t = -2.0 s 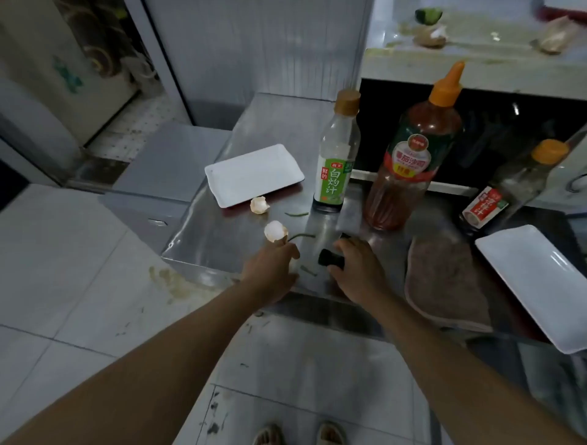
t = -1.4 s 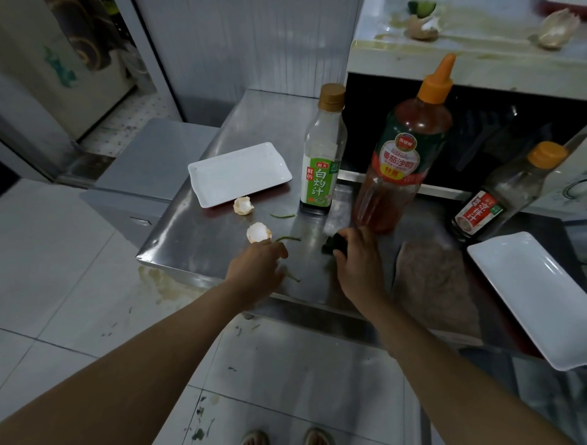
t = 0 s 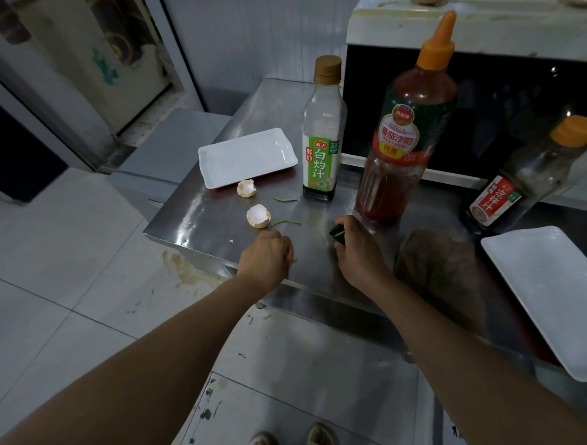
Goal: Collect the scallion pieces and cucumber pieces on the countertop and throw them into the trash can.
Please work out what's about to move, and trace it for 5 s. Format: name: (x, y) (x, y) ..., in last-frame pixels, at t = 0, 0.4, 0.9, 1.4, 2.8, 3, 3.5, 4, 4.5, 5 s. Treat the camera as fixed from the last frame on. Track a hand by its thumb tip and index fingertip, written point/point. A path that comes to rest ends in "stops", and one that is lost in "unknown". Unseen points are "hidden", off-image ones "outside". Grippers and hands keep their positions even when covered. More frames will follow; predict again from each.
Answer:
dark green cucumber chunk: (338, 233) (331, 233) (332, 226) (334, 220) (335, 210) (334, 210) (331, 205) (332, 203) (330, 204) (331, 198)
long curved scallion piece: (286, 222) (286, 222) (286, 222) (286, 222) hidden hidden hidden (285, 199) (284, 198) (277, 188)
left hand: (282, 258)/(287, 261) (257, 247)/(260, 246) (264, 234)/(264, 235) (267, 236)/(271, 235) (289, 217)/(290, 216) (283, 210)/(288, 207) (283, 191)/(286, 191) (284, 204)/(288, 196) (284, 199)/(286, 198) (274, 191)/(279, 191)
right hand: (337, 240)/(337, 220) (333, 242)/(330, 222) (331, 230)/(329, 213) (332, 225)/(328, 210) (331, 213)/(328, 194) (331, 213)/(327, 194) (327, 207)/(324, 187) (327, 206)/(325, 187) (326, 207)/(324, 188) (325, 202)/(324, 182)

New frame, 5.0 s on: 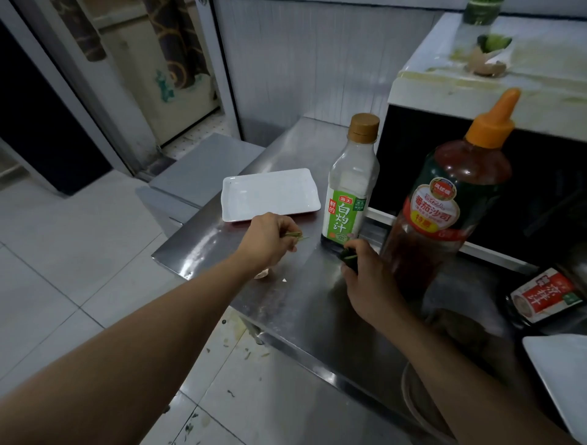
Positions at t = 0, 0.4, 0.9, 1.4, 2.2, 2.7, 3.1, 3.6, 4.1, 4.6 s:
dark green cucumber chunk: (349, 257) (361, 250) (468, 215) outside outside outside outside outside outside outside
thin scallion piece: (299, 239) (281, 220) (322, 174) (511, 64) outside outside outside outside outside (490, 22)
left hand: (290, 237)/(295, 238) (277, 227)/(288, 227) (309, 166)/(336, 167) (472, 61)/(536, 41) outside outside outside outside (485, 9)/(506, 2) (489, 26)/(490, 29)
right hand: (342, 260)/(344, 238) (351, 255)/(355, 227) (452, 215)/(467, 172) outside outside outside outside outside outside outside

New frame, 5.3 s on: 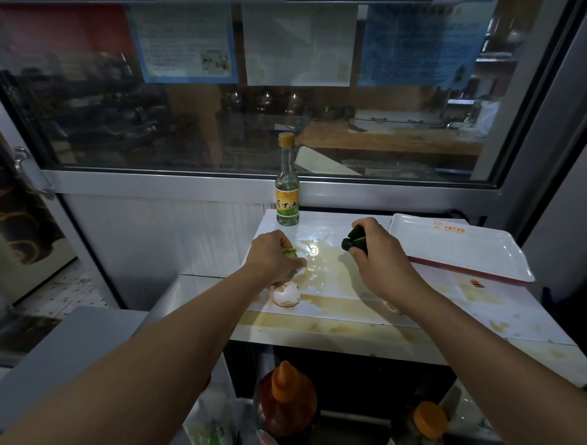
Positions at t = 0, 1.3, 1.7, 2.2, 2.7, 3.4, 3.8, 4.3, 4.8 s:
dark green cucumber chunk: (358, 234) (356, 235) (371, 233) (435, 271) outside hidden hidden hidden hidden
long dark cucumber piece: (347, 244) (345, 245) (360, 243) (420, 289) outside hidden hidden hidden hidden
small cut cucumber end: (290, 254) (287, 249) (298, 245) (339, 279) outside hidden hidden hidden hidden
thin scallion piece: (290, 250) (292, 248) (303, 244) (343, 273) outside hidden hidden hidden hidden
left hand: (306, 257)/(289, 249) (287, 252)/(293, 246) (301, 246)/(306, 239) (343, 278)/(352, 268) outside unknown
right hand: (352, 243)/(351, 224) (350, 244)/(350, 225) (363, 242)/(364, 220) (427, 288)/(426, 253) outside unknown

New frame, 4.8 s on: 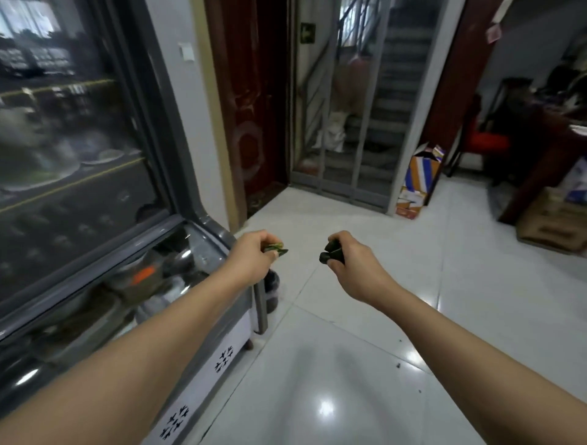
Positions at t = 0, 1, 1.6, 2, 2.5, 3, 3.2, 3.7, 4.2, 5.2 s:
dark green cucumber chunk: (334, 248) (363, 156) (325, 145) (307, 145) (292, 158) (268, 166) (259, 171) (257, 193) (260, 238) (260, 286)
long dark cucumber piece: (325, 257) (358, 161) (323, 149) (307, 149) (294, 161) (271, 169) (262, 174) (261, 195) (264, 239) hidden
small cut cucumber end: (274, 250) (333, 162) (304, 153) (294, 156) (291, 169) (270, 176) (264, 179) (265, 201) (269, 247) (265, 289)
thin scallion piece: (277, 247) (334, 161) (305, 152) (294, 155) (290, 168) (269, 175) (264, 178) (264, 201) (268, 246) (265, 289)
left hand: (279, 246)/(284, 241) (335, 160)/(336, 159) (305, 152)/(306, 152) (296, 157)/(295, 156) (292, 169)/(290, 168) (271, 175)/(269, 174) (266, 178)/(263, 179) (266, 201)/(263, 201) (270, 246)/(268, 246) (267, 287)/(261, 290)
right hand: (333, 252)/(331, 237) (361, 157)/(358, 152) (323, 146)/(321, 143) (309, 147)/(304, 144) (295, 159)/(287, 157) (271, 167)/(263, 166) (263, 172)/(255, 172) (261, 193)/(254, 194) (266, 239)/(259, 240) (266, 285)/(257, 289)

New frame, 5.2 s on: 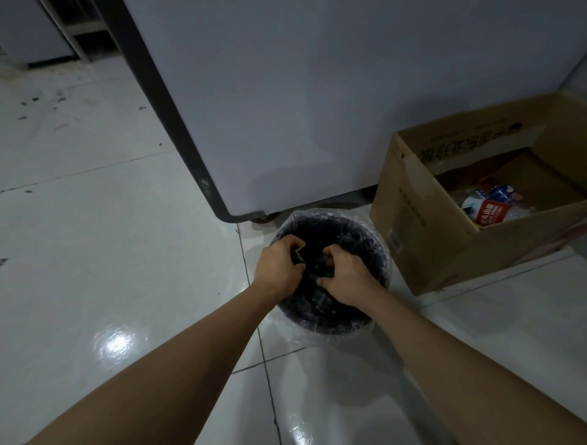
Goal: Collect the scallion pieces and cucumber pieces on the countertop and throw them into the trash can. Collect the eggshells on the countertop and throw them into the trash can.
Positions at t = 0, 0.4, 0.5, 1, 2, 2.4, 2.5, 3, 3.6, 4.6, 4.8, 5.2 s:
left hand: (301, 263)/(303, 243) (307, 262)/(310, 228) (307, 264)/(313, 226) (272, 151)/(288, 101) unknown
right hand: (317, 277)/(324, 248) (331, 275)/(336, 241) (337, 275)/(341, 238) (372, 168)/(373, 104) unknown

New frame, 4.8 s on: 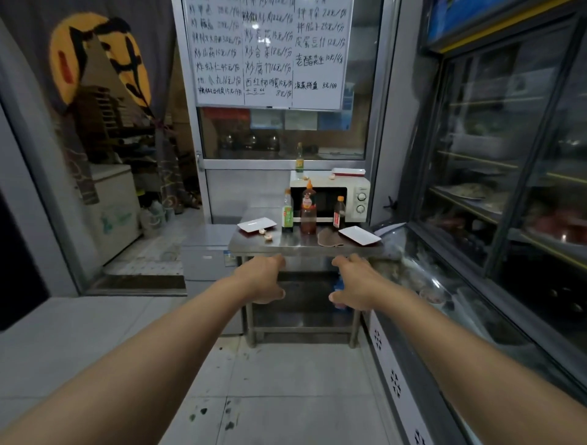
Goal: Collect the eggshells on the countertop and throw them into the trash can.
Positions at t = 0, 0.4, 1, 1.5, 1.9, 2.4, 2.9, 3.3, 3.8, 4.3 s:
larger eggshell half: (268, 237) (268, 237) (268, 237) (268, 237) (268, 237) (270, 240) (258, 234) (252, 235) (253, 224) (261, 193)
smaller eggshell half: (262, 231) (262, 231) (262, 231) (262, 231) (262, 231) (262, 231) (262, 231) (262, 232) (266, 220) (276, 192)
left hand: (283, 288)/(285, 263) (281, 242)/(280, 225) (266, 221)/(263, 211) (272, 226)/(266, 220) (274, 235)/(266, 231) (273, 242)/(268, 237) (259, 236)/(258, 233) (256, 237)/(252, 233) (255, 226)/(252, 222) (264, 197)/(259, 190)
right hand: (329, 291)/(332, 257) (315, 240)/(318, 219) (291, 217)/(294, 208) (284, 218)/(284, 210) (281, 228)/(281, 222) (276, 231)/(275, 226) (264, 231)/(266, 225) (260, 234)/(264, 228) (265, 219)/(266, 217) (275, 193)/(275, 188)

